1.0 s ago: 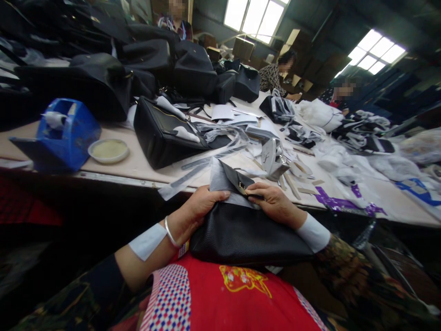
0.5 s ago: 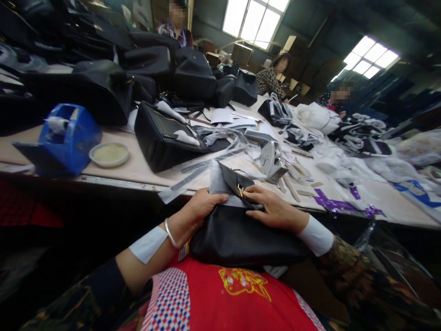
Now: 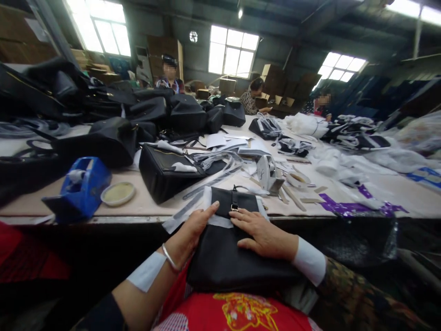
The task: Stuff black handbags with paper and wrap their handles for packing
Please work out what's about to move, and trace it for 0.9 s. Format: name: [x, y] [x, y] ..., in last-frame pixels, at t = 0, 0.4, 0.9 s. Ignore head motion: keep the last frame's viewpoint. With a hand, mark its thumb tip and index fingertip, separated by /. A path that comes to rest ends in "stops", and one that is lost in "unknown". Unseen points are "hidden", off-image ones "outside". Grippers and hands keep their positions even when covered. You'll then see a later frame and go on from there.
black handbag with flap, gold clasp and white liner: [234, 244] [241, 249] [251, 247]
right hand: [238, 245]/[229, 221] [269, 222]/[260, 229] [287, 223]/[279, 208]

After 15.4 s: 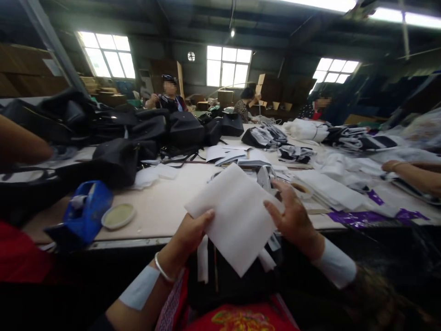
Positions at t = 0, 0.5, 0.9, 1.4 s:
black handbag with gold zipper and wrapped handles: [231, 274] [232, 258] [236, 258] [236, 275]
white packing sheet: [236, 216] [260, 181] [246, 196] [226, 230]
left hand: [215, 209]/[211, 201] [221, 233]/[213, 214] [208, 246]/[198, 221] [205, 255]/[201, 240]
right hand: [266, 203]/[270, 187] [267, 196]/[271, 189] [255, 206]/[255, 202] [246, 228]/[248, 230]

